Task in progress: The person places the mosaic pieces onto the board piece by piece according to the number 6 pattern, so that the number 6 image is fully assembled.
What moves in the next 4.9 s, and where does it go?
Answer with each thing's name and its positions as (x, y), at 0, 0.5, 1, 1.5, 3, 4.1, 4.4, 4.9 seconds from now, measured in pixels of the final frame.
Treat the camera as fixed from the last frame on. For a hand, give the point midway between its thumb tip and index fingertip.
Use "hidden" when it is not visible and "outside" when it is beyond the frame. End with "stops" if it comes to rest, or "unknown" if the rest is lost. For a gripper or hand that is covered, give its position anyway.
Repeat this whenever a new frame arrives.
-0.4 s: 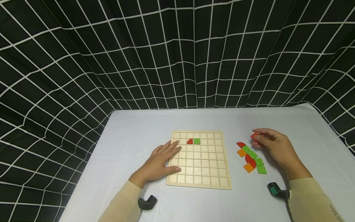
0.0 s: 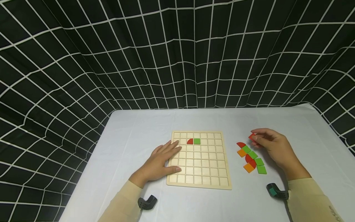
red quarter-circle mosaic piece: (252, 137) (249, 137) (243, 138) (239, 139) (213, 136) (205, 138) (205, 139) (204, 141)
right hand: (257, 134) (254, 135) (248, 136) (242, 138) (217, 135) (209, 137) (208, 138) (207, 139)

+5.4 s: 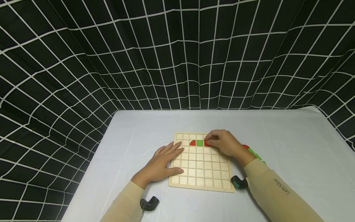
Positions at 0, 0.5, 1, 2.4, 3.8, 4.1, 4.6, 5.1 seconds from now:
right hand: (209, 142) (210, 141) (210, 142) (211, 140) (229, 138) (236, 138) (243, 137) (254, 137)

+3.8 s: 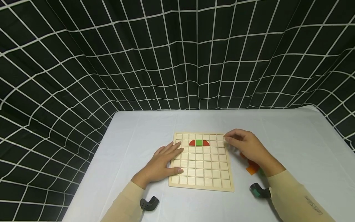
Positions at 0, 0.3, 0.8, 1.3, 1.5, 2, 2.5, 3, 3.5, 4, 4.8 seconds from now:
right hand: (228, 138) (235, 138) (242, 137) (253, 137) (256, 137) (258, 140) (253, 145) (251, 150) (251, 151) (250, 151) (254, 148)

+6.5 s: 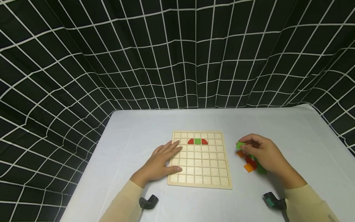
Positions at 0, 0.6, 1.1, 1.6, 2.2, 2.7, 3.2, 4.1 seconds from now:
green square mosaic piece: (240, 146) (226, 149) (214, 148) (205, 145) (195, 143) (191, 144) (190, 146) (190, 147)
right hand: (244, 145) (230, 148) (218, 148) (209, 145) (199, 143) (196, 143) (195, 144) (194, 145)

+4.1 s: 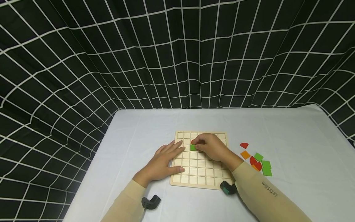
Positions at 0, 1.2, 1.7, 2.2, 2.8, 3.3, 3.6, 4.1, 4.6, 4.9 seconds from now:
right hand: (197, 146) (198, 143) (199, 139) (205, 137) (216, 136) (226, 134) (234, 135) (246, 136) (254, 139) (256, 142)

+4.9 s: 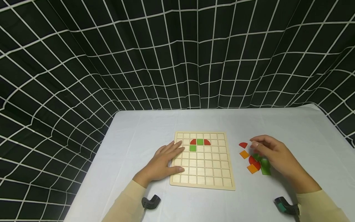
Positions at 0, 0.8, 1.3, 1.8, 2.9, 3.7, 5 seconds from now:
green square mosaic piece: (257, 157) (257, 157) (258, 156) (258, 156) (261, 152) (260, 148) (252, 146)
right hand: (255, 142) (258, 150) (258, 155) (260, 155) (262, 151) (264, 144) (256, 144)

